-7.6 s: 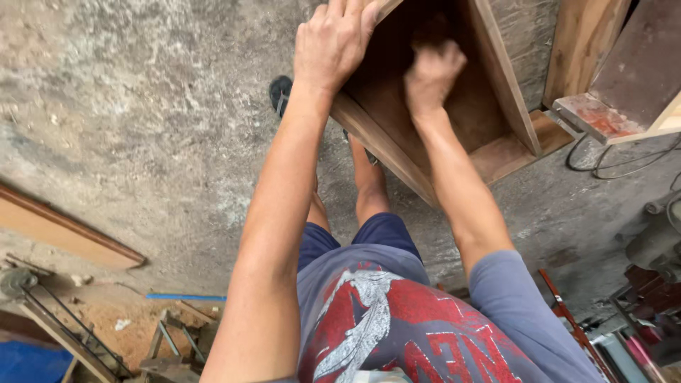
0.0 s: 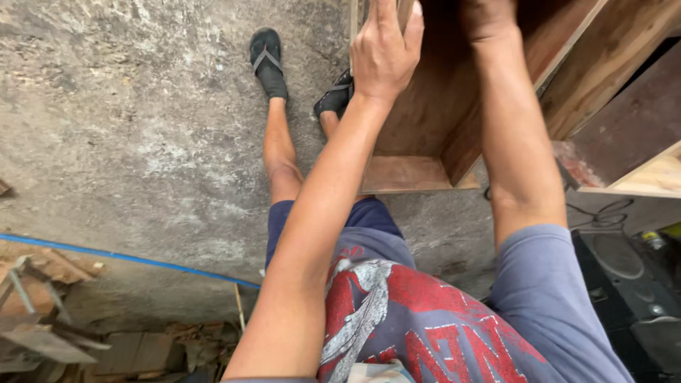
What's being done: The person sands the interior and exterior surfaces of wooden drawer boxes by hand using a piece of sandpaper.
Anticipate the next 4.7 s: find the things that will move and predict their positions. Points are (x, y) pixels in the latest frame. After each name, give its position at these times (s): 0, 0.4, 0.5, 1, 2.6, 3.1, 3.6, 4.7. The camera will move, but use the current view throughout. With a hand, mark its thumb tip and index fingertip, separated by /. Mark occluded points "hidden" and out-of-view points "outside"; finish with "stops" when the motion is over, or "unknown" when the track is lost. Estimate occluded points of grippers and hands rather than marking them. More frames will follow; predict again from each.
wooden drawer box: (436, 80) (449, 94) (471, 84) (486, 93) (481, 93) (478, 93) (478, 88) (467, 93)
left hand: (420, 7)/outside (426, 10)/outside (426, 14)/outside (426, 29)/outside (435, 1)/outside (424, 2)/outside stops

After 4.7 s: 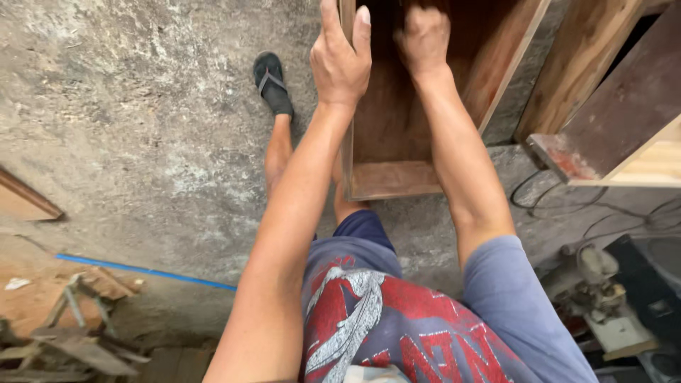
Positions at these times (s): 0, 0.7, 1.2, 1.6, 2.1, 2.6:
wooden drawer box: (420, 85) (428, 80) (427, 93) (427, 91) (439, 117) (475, 151)
piece of red sandpaper: hidden hidden (424, 67) (426, 113) (469, 130) (462, 70)
left hand: (364, 7)/outside (357, 10)/outside (362, 12)/outside (366, 2)/outside (396, 74)/(375, 49) (465, 43)/(446, 37)
right hand: (400, 34)/(407, 27) (423, 12)/outside (408, 66)/(408, 50) (431, 118)/(418, 103) (478, 131)/(458, 116) (475, 74)/(450, 75)

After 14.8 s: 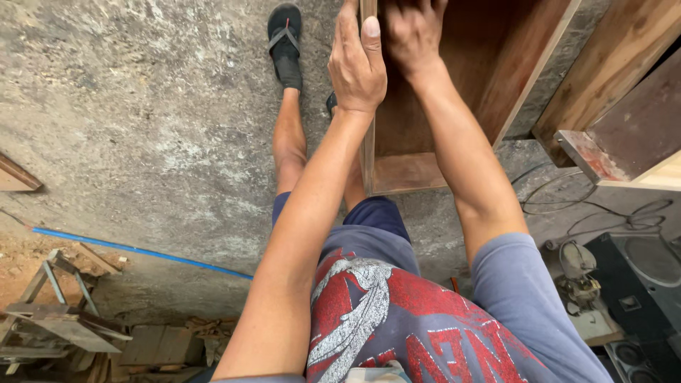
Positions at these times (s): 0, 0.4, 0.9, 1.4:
left hand: (369, 25)/outside (369, 29)/(351, 1) (368, 7)/outside (367, 16)/outside
right hand: (383, 19)/(387, 9) (381, 9)/(384, 1) (381, 20)/(385, 9) (368, 22)/(371, 13)

